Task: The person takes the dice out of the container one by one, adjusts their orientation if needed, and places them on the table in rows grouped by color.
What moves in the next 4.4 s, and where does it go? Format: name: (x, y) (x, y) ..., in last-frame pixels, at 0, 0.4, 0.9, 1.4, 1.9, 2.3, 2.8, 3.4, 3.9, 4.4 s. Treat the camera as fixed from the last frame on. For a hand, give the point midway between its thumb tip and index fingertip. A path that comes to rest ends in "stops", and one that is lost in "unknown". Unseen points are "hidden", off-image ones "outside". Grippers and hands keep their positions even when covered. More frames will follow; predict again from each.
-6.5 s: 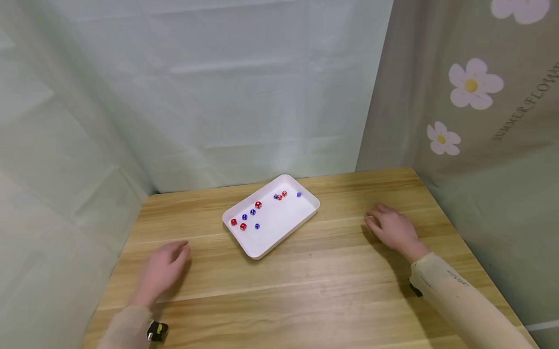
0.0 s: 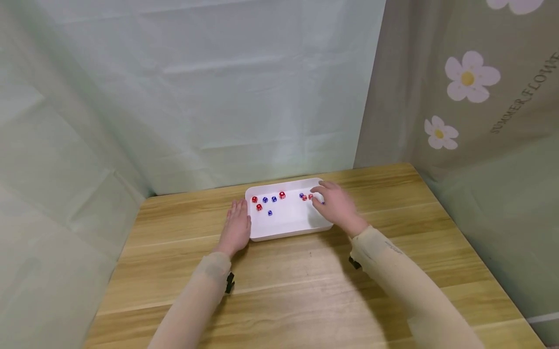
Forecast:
right hand: (303, 196) (289, 195) (277, 193) stops

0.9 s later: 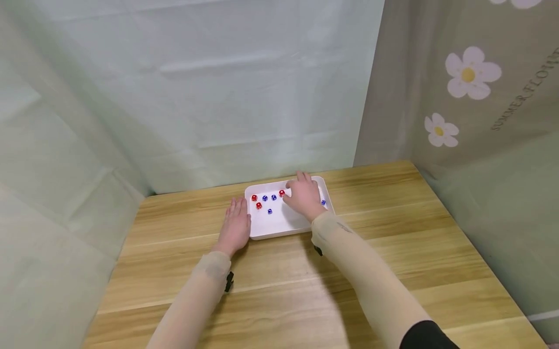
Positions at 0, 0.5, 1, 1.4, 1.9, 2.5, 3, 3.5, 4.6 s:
red die: (282, 193) (282, 193) (282, 193) (283, 193) (282, 192) (282, 191) (282, 192) (283, 191) (279, 211)
right hand: (276, 192) (273, 192) (273, 194) (273, 194) (273, 194) (275, 195) (275, 195) (273, 194) (271, 214)

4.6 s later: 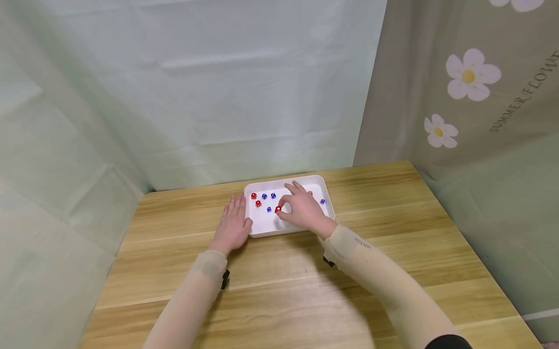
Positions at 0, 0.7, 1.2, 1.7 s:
red die: (279, 209) (274, 224) (270, 230) (266, 238)
right hand: (270, 212) (265, 226) (262, 232) (258, 242)

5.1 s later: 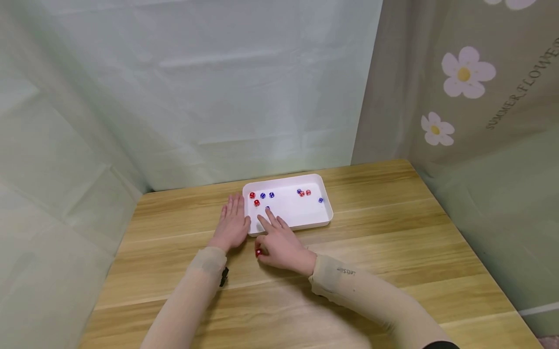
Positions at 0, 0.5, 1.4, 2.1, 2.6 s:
right hand: (249, 256) (247, 252) (252, 240) (259, 229) (260, 221)

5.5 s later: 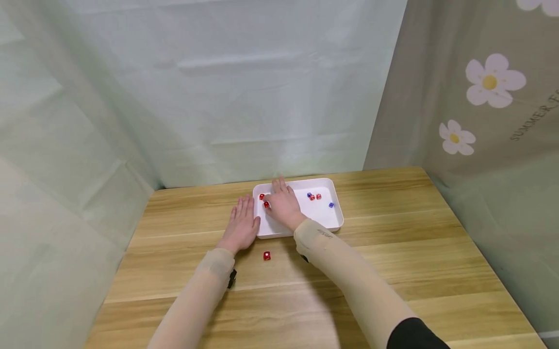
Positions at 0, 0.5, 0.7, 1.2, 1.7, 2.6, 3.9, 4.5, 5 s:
red die: (266, 205) (267, 206) (268, 206) (268, 206) (269, 206) (272, 209) (272, 235) (274, 247) (275, 252)
right hand: (255, 204) (257, 206) (257, 206) (258, 207) (260, 208) (261, 212) (263, 237) (264, 249) (266, 256)

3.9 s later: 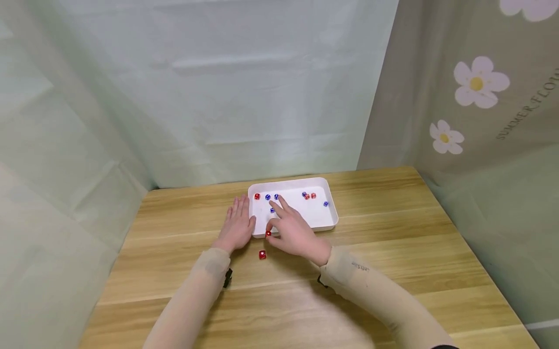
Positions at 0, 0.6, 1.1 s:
red die: (268, 234) (269, 246) (271, 251)
right hand: (259, 236) (260, 248) (261, 255)

